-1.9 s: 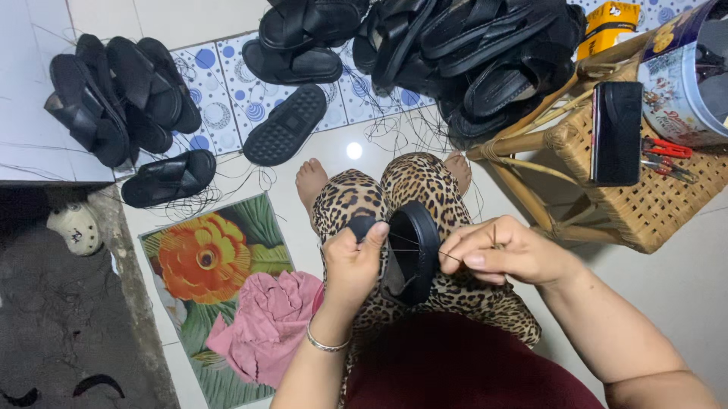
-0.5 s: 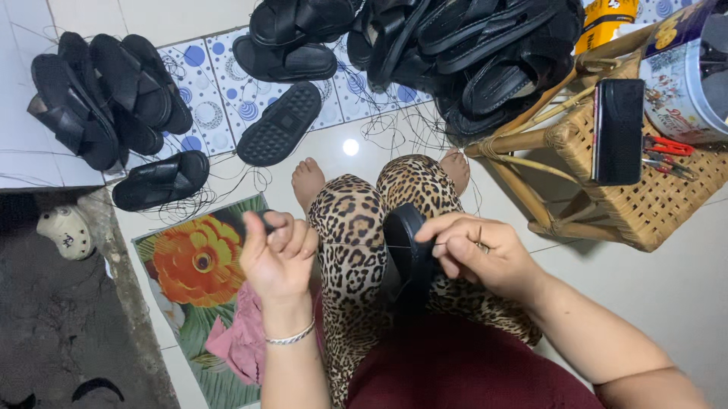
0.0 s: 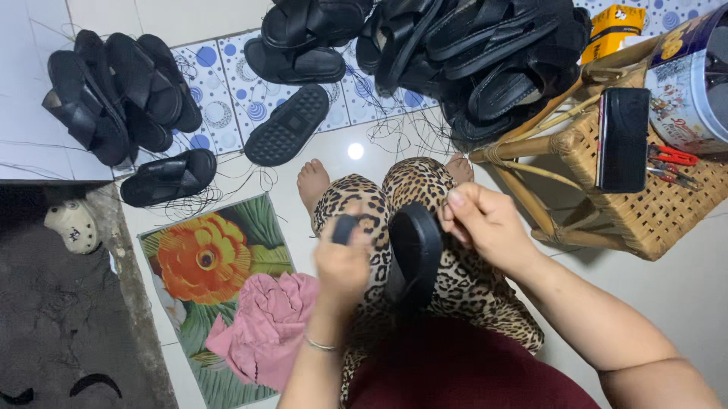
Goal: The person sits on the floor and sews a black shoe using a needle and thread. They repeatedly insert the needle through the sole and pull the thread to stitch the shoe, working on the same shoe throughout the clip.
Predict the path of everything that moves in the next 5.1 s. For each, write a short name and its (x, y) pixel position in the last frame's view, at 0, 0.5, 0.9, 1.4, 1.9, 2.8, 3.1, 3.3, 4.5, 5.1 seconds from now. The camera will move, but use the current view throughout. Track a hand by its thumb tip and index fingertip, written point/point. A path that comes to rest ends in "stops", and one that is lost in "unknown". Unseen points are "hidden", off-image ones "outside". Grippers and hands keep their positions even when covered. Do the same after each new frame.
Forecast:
black sandal: (414, 254) (416, 256) (426, 234) (422, 242) (431, 242) (427, 234) (426, 233) (423, 234) (438, 242) (431, 244)
stitching awl needle: hidden hidden hidden (481, 248) (468, 251) (484, 239) (448, 244) (434, 245) (554, 239) (523, 230)
black sewing thread: (400, 242) (332, 260) (397, 239) (404, 252) (434, 259) hidden hidden hidden (500, 243) (430, 253)
left hand: (375, 229)/(367, 228) (252, 256)/(245, 269) (440, 274)/(423, 253) (257, 276)/(255, 275) (450, 283)/(417, 212) (443, 268)/(417, 202) (443, 268)/(416, 199) (441, 267)/(410, 201) (426, 245)/(418, 224) (398, 234)/(398, 226)
right hand: (454, 191)/(446, 215) (413, 264)/(414, 197) (440, 248)/(442, 212) (443, 265)/(442, 199) (491, 269)/(463, 251) (489, 253)/(458, 244) (467, 249)/(458, 244) (449, 251)/(456, 248) (559, 250)/(524, 191) (501, 240)/(506, 259)

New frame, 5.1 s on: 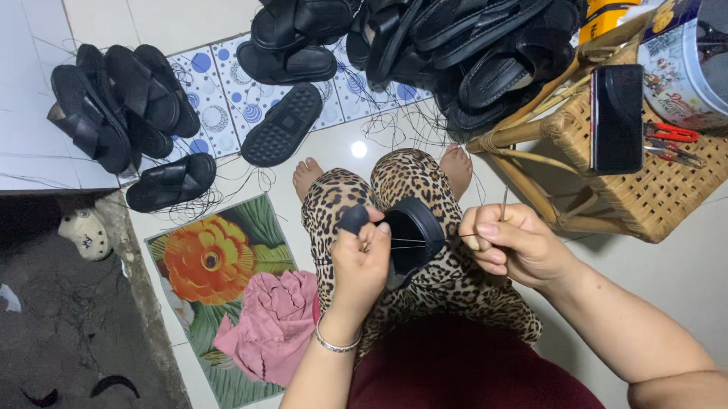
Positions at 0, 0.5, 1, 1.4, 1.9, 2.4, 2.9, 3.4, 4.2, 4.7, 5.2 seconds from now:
black sandal: (413, 236) (413, 236) (413, 236) (413, 236) (404, 229) (393, 231) (393, 231) (399, 224) (398, 228) (399, 237) (408, 229)
stitching awl needle: (503, 216) (495, 225) (487, 234) (481, 241) (466, 233) (482, 253) (443, 238) (467, 225) (431, 232) (450, 233) (440, 235)
black sewing thread: (409, 242) (401, 265) (408, 244) (441, 252) (416, 237) (433, 262) (376, 246) (314, 249) (319, 256) (396, 248) (316, 257)
left hand: (382, 226)/(381, 218) (392, 274)/(383, 256) (287, 250)/(280, 231) (439, 327)/(448, 268) (404, 241)/(372, 270) (433, 260)/(433, 253) (282, 232)/(275, 230) (428, 251)/(399, 205) (409, 264)/(394, 263) (375, 245)/(358, 225) (426, 253)/(399, 208)
right hand: (481, 226)/(487, 246) (422, 256)/(415, 268) (673, 107)/(685, 87) (453, 251)/(464, 251) (430, 229)/(458, 243) (436, 266)/(430, 250) (470, 250)/(438, 230) (501, 238)/(440, 226) (442, 243)/(432, 224) (485, 245)/(446, 228) (470, 242)/(434, 232)

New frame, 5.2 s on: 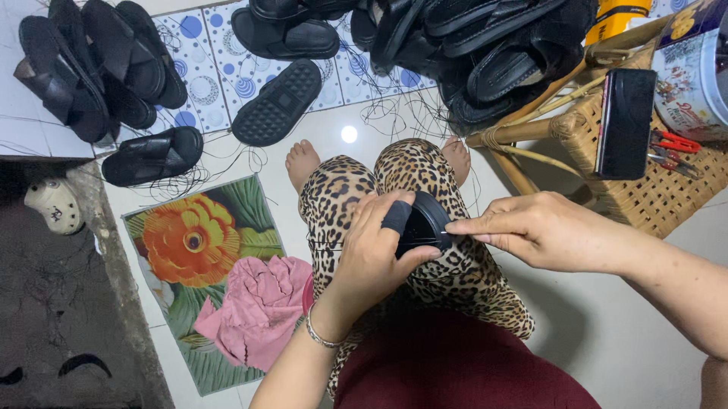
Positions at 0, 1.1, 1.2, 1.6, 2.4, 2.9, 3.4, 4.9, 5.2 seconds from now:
stitching awl needle: (453, 233) (443, 229) (447, 228) (450, 230) (510, 236) (488, 262) hidden (508, 199) (457, 227)
black sewing thread: (322, 249) (328, 252) (422, 236) (422, 236) (453, 235) (418, 253) (407, 239) (407, 238) (367, 242)
left hand: (439, 251)/(413, 202) (437, 249)/(406, 214) (419, 244)/(410, 242) (407, 235)/(408, 222) (424, 234)/(428, 206) (420, 252)/(408, 230) (273, 232)/(264, 236) (348, 228)/(352, 220) (250, 235)/(242, 238)
right hand: (484, 242)/(447, 229) (448, 235)/(445, 220) (453, 238)/(447, 219) (457, 244)/(450, 218) (482, 231)/(487, 249) (442, 264)/(419, 254) (724, 82)/(705, 118) (470, 216)/(461, 165) (489, 244)/(451, 219)

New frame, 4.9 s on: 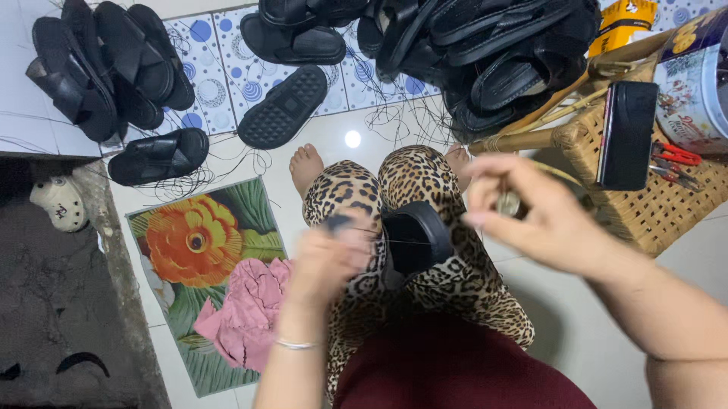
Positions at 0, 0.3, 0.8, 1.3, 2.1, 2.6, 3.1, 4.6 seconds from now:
stitching awl needle: (508, 204) (457, 231) (452, 234) (482, 222) (442, 233) (439, 238) (506, 219) (660, 140)
black sewing thread: (407, 241) (368, 245) (378, 239) (417, 238) (419, 240) (338, 256) (458, 231) (398, 237)
left hand: (350, 229)/(354, 222) (252, 235)/(244, 238) (279, 235)/(276, 241) (442, 254)/(416, 207) (428, 273)/(399, 285) (420, 253)/(427, 231) (404, 226)/(407, 198) (258, 237)/(254, 237)
right hand: (470, 220)/(462, 170) (489, 248)/(452, 222) (486, 245)/(443, 228) (509, 240)/(446, 226) (453, 245)/(438, 220) (484, 248)/(452, 227) (499, 232)/(477, 220) (651, 113)/(642, 119)

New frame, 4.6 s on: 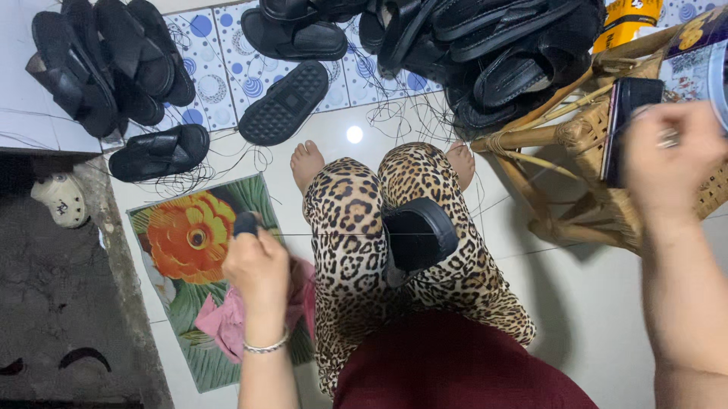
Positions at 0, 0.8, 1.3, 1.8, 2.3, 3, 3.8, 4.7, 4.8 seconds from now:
black sandal: (419, 235) (417, 233) (418, 231) (415, 238) (414, 239) (414, 231) (418, 227) (408, 224) (408, 222)
stitching awl needle: (667, 139) (487, 230) (480, 225) (531, 189) (465, 237) (495, 230) (485, 236) (442, 243) (442, 241)
black sewing thread: (400, 234) (433, 239) (432, 225) (408, 243) (408, 233) (348, 242) hidden (424, 252) (423, 253)
left hand: (259, 233)/(255, 234) (419, 236)/(393, 252) (416, 227)/(390, 258) (353, 257)/(357, 243) (376, 247)/(344, 224) (282, 240)/(269, 248) (443, 263)/(410, 206) (444, 292)/(441, 284) (443, 302)/(445, 298)
right hand: (658, 111)/(649, 117) (449, 237)/(475, 242) (443, 218)/(474, 233) (489, 177)/(479, 170) (437, 243)/(427, 199) (495, 245)/(477, 203) (513, 253)/(450, 237) (460, 247)/(463, 238) (462, 244)/(467, 239)

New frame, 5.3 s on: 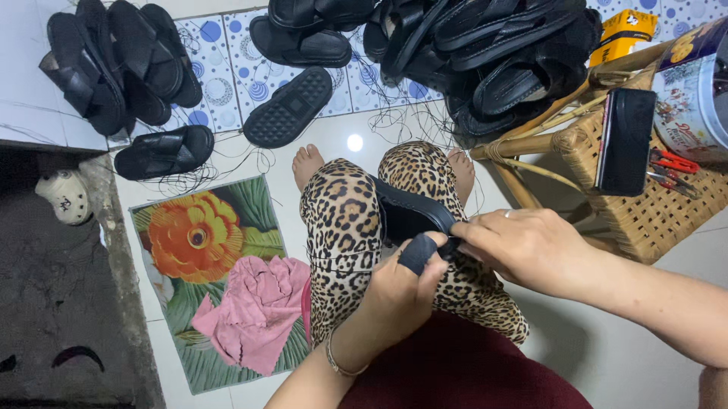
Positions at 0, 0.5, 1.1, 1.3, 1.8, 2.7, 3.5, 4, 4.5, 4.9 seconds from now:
stitching awl needle: (440, 241) (440, 242) (436, 238) (438, 241) (436, 239) (502, 231) (486, 264) (600, 179) (497, 230) (485, 242)
black sewing thread: (347, 268) (430, 244) (418, 262) (431, 253) (430, 240) (451, 237) (410, 258) (402, 243) (411, 258) (430, 246)
left hand: (438, 260)/(444, 240) (416, 256)/(424, 264) (428, 328)/(432, 321) (440, 309)/(436, 305) (439, 253)/(436, 221) (419, 236)/(408, 195) (380, 237)/(375, 223) (300, 243)/(311, 229) (434, 300)/(409, 310) (418, 250)/(393, 271)
right hand: (469, 242)/(459, 230) (470, 252)/(458, 234) (478, 244)/(458, 227) (459, 249)/(465, 239) (465, 246)/(461, 240) (482, 219)/(478, 235) (471, 271)/(442, 263) (583, 153)/(578, 158) (463, 233)/(451, 208) (445, 242)/(472, 252)

